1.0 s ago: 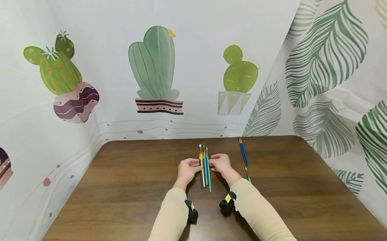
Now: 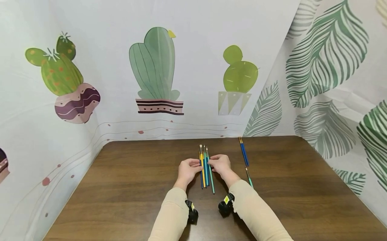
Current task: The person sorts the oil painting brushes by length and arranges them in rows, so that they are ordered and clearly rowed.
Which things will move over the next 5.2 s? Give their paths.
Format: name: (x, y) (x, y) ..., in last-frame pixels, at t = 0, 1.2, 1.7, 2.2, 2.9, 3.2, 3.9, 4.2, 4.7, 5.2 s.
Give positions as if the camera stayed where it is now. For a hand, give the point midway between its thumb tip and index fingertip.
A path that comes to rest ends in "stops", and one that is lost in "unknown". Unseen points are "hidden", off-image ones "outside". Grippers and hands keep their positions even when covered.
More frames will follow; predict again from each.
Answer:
long mint-green paintbrush: (210, 171) (216, 169) (222, 170) (231, 172) (247, 177) (252, 180) (260, 189) (261, 194) (261, 196) (263, 198)
right hand: (210, 161) (215, 158) (221, 159) (230, 161) (244, 164) (250, 167) (256, 176) (257, 180) (256, 183) (256, 183)

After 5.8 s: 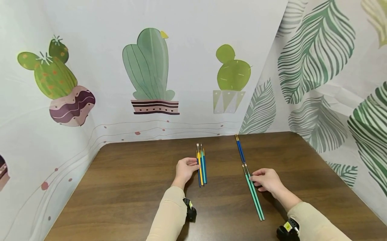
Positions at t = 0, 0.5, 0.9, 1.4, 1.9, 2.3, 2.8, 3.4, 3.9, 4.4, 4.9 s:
right hand: (253, 179) (252, 172) (246, 165) (234, 158) (225, 156) (217, 156) (210, 156) (207, 156) stops

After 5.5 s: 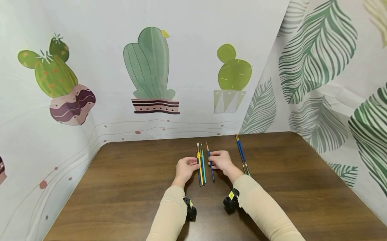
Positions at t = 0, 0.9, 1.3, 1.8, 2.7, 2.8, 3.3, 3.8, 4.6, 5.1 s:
short blue paintbrush: (210, 163) (220, 160) (225, 157) (231, 154) (241, 147) stops
right hand: (210, 156) (220, 154) (226, 151) (232, 149) (242, 144) (243, 143) (245, 144) stops

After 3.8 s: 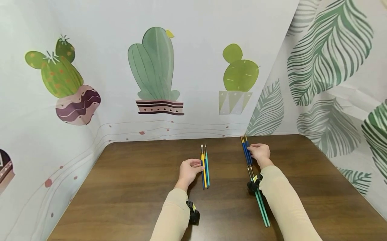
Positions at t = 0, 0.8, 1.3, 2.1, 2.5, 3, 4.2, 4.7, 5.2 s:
right hand: (251, 147) (251, 148) (251, 148) (253, 146) (247, 145) (232, 151) (211, 157) (206, 159) (207, 159)

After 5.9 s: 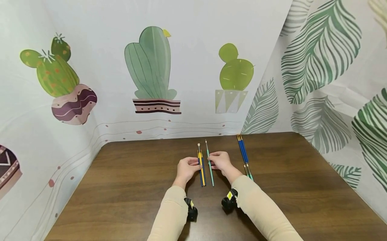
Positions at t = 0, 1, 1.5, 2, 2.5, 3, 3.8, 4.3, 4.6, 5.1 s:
long mint-green paintbrush: (210, 163) (222, 163) (231, 165) (240, 167) (252, 172) (260, 182) (261, 190) (263, 193) (261, 194) (259, 187)
right hand: (209, 157) (222, 156) (231, 157) (239, 159) (251, 163) (257, 173) (258, 180) stops

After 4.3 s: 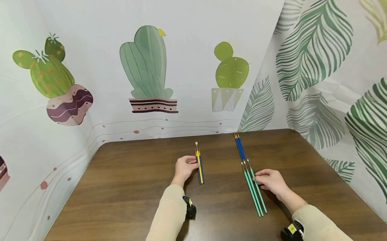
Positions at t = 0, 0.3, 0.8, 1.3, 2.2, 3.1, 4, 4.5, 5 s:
right hand: (255, 178) (255, 178) (256, 177) (258, 173) (249, 159) (230, 154) (214, 153) (206, 155) (204, 155)

